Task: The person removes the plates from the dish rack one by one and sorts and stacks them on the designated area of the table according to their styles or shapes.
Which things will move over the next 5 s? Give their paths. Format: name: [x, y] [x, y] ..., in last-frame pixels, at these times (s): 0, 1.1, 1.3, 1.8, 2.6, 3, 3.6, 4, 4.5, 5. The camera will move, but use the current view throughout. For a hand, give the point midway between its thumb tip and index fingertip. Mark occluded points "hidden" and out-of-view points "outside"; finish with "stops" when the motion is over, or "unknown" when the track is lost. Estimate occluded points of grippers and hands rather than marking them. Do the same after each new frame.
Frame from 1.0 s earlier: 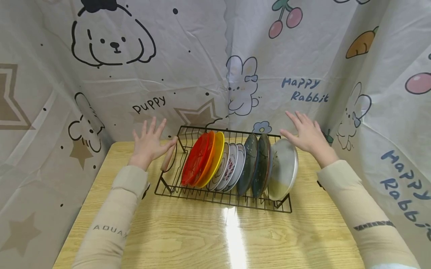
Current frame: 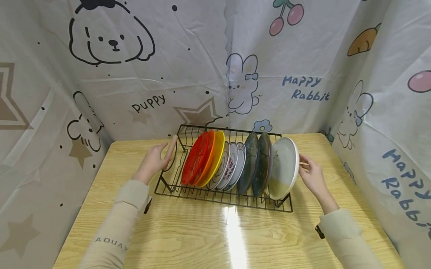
black wire dish rack: [228, 170] [228, 170] [227, 170] [228, 169] [222, 163] [221, 160] [218, 157] [217, 155] stops
white and yellow plate: [284, 169] [284, 169] [284, 169] [283, 168] [277, 159] [274, 156] [271, 151] [269, 150] [268, 147] [267, 145]
large blue plate with white sprig: [263, 165] [263, 165] [263, 165] [263, 164] [257, 158] [255, 155] [252, 151] [251, 149] [249, 147] [248, 145]
dark teal floral plate: [249, 164] [249, 164] [249, 164] [249, 164] [244, 158] [241, 155] [239, 151] [237, 150] stops
left hand: [167, 148] [167, 152] [167, 152] [167, 152] [163, 152] [161, 151] [159, 150] stops
right hand: [289, 158] [285, 171] [286, 170] [285, 170] [281, 162] [278, 158] [275, 153] [273, 150] [270, 148] [268, 146]

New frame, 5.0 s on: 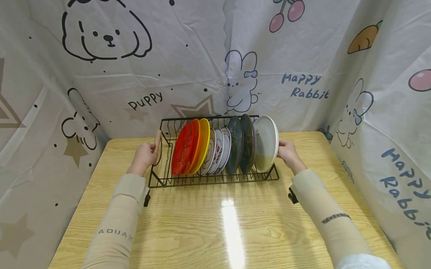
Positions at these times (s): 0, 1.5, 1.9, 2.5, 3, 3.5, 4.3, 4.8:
white and yellow plate: [266, 144] [265, 144] [265, 144] [264, 143] [265, 143] [264, 142] [272, 126] [289, 114]
right hand: [267, 145] [273, 129] [269, 118] [264, 131] [266, 133] [265, 132] [277, 117] [299, 109]

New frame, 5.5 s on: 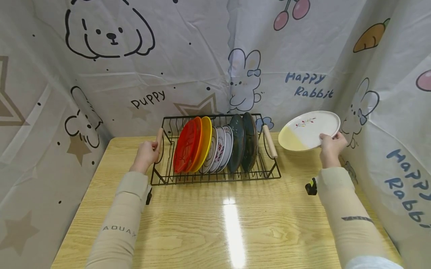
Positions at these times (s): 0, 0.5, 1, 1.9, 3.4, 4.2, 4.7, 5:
white and yellow plate: [309, 131] [305, 143] [303, 148] [300, 152] [299, 155] stops
right hand: [318, 132] [312, 147] [310, 153] [308, 162] [306, 170] [307, 173] [311, 163] [304, 130]

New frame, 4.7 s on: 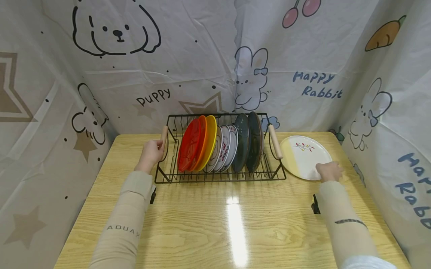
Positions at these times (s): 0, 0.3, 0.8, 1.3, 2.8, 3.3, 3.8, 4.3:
large blue plate with white sprig: [255, 142] [255, 142] [255, 142] [255, 142] [255, 142] [257, 140] [268, 131] [291, 129]
right hand: [318, 165] [311, 131] [272, 114] [254, 129] [256, 132] [260, 130] [275, 122] [307, 126]

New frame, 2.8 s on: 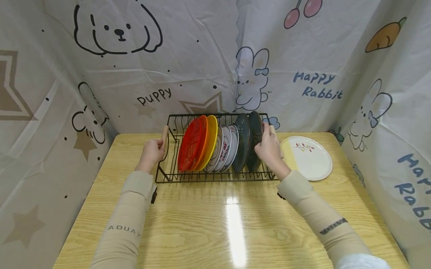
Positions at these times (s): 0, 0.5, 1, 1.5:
large blue plate with white sprig: [255, 142] [258, 140] [269, 131] [292, 130]
right hand: [256, 133] [261, 130] [276, 123] [308, 126]

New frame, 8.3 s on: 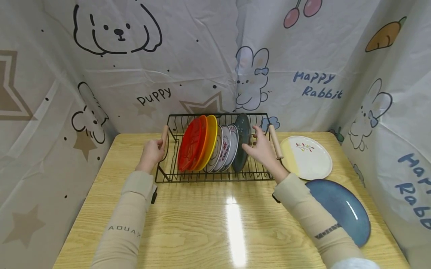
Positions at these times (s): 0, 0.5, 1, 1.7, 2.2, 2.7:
dark teal floral plate: [242, 142] [242, 142] [242, 142] [242, 141] [246, 139] [256, 132]
right hand: [242, 134] [243, 137] [242, 137] [244, 135] [251, 130] [265, 124]

